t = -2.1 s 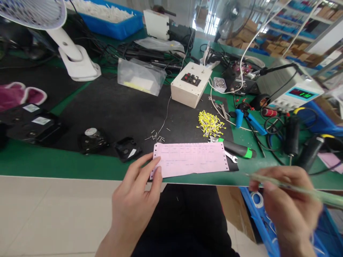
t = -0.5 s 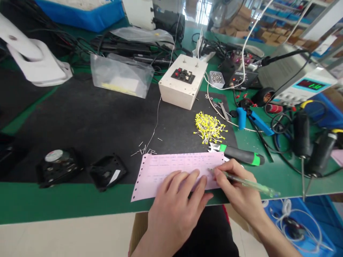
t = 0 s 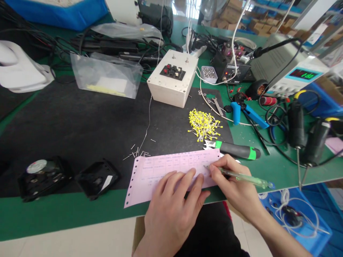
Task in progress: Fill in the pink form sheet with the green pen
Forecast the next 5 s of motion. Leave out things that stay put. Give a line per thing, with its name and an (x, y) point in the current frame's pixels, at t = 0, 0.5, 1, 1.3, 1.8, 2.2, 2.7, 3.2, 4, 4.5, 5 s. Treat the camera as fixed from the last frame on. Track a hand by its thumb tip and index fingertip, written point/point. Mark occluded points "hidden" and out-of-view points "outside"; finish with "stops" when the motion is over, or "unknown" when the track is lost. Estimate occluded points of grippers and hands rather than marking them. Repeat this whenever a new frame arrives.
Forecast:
green pen: (240, 177) (241, 178) (241, 178) (240, 177) (242, 176) (245, 175) (246, 176) (246, 177) (244, 177) (249, 176) (249, 177)
right hand: (212, 168)/(214, 174) (214, 169)/(217, 175) (212, 169)/(215, 175) (213, 168)/(215, 174) (214, 168)/(217, 174) (217, 167)/(221, 174) (219, 167)/(221, 173) (218, 168)/(220, 173) (217, 168)/(219, 174) (221, 167)/(223, 173) (222, 167)/(224, 172)

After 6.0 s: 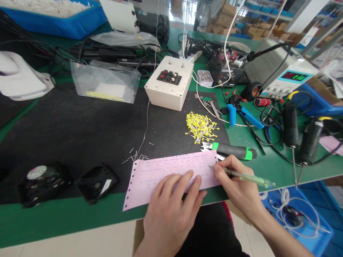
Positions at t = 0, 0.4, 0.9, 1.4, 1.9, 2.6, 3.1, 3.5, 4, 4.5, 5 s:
green pen: (242, 176) (246, 186) (232, 183) (233, 181) (234, 181) (236, 180) (238, 179) (238, 179) (238, 179) (243, 178) (242, 178)
right hand: (217, 168)/(221, 174) (216, 174)/(217, 173) (207, 175)/(209, 179) (208, 174)/(208, 178) (210, 173)/(211, 178) (210, 172)/(212, 178) (212, 171)/(214, 177) (212, 171)/(214, 176) (213, 171)/(215, 176) (216, 168)/(219, 176) (216, 170)/(218, 175)

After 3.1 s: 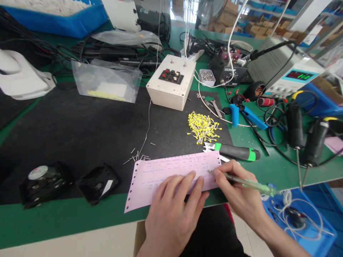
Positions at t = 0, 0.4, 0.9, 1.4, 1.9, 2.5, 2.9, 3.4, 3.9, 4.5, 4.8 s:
green pen: (243, 182) (243, 182) (243, 181) (248, 181) (247, 181) (247, 182) (248, 181) (248, 181) (255, 182) (246, 193) (235, 185)
right hand: (216, 173)/(218, 179) (216, 172)/(218, 178) (217, 173)/(219, 178) (220, 170)/(224, 178) (220, 172)/(222, 177) (220, 172)/(224, 179) (222, 171)/(225, 179) (222, 172)/(225, 180) (225, 170)/(226, 168) (215, 182)/(216, 179) (208, 178)/(211, 181)

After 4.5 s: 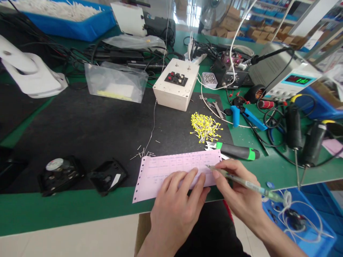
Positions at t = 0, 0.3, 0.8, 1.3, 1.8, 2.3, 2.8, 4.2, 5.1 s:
green pen: (245, 183) (235, 177) (234, 178) (236, 179) (236, 179) (236, 179) (236, 180) (238, 178) (239, 179)
right hand: (218, 175)/(219, 171) (211, 171)/(213, 174) (210, 170)/(214, 176) (212, 171)/(215, 177) (212, 171)/(216, 178) (212, 172)/(216, 178) (213, 171)/(216, 177) stops

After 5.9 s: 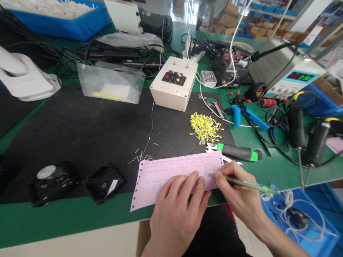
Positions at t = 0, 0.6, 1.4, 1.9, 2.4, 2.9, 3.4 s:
pink form sheet: (178, 178) (179, 178) (178, 178) (186, 185) (193, 202) (176, 214) (192, 228)
green pen: (245, 183) (245, 183) (246, 182) (255, 181) (252, 194) (249, 171) (252, 152)
left hand: (204, 192)/(204, 180) (204, 193)/(204, 181) (203, 193)/(204, 180) (209, 204)/(212, 192) outside/(105, 240) outside outside
right hand: (218, 173)/(222, 182) (217, 173)/(222, 182) (219, 172)/(225, 182) (245, 173)/(242, 164) (259, 203)/(266, 188) (304, 195)/(310, 172) (301, 163)/(304, 152)

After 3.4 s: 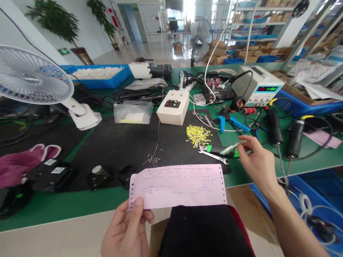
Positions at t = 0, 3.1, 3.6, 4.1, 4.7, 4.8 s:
pink form sheet: (178, 186) (308, 219) hidden hidden hidden hidden
green pen: (232, 148) (230, 140) stops
black housing with round silver motor: (100, 177) (100, 177) (100, 177) (94, 183) (88, 212) (104, 206)
black cover with white label: (126, 176) (126, 176) (126, 176) (126, 176) (133, 178) (135, 179)
right hand: (239, 143)/(241, 137) outside unknown

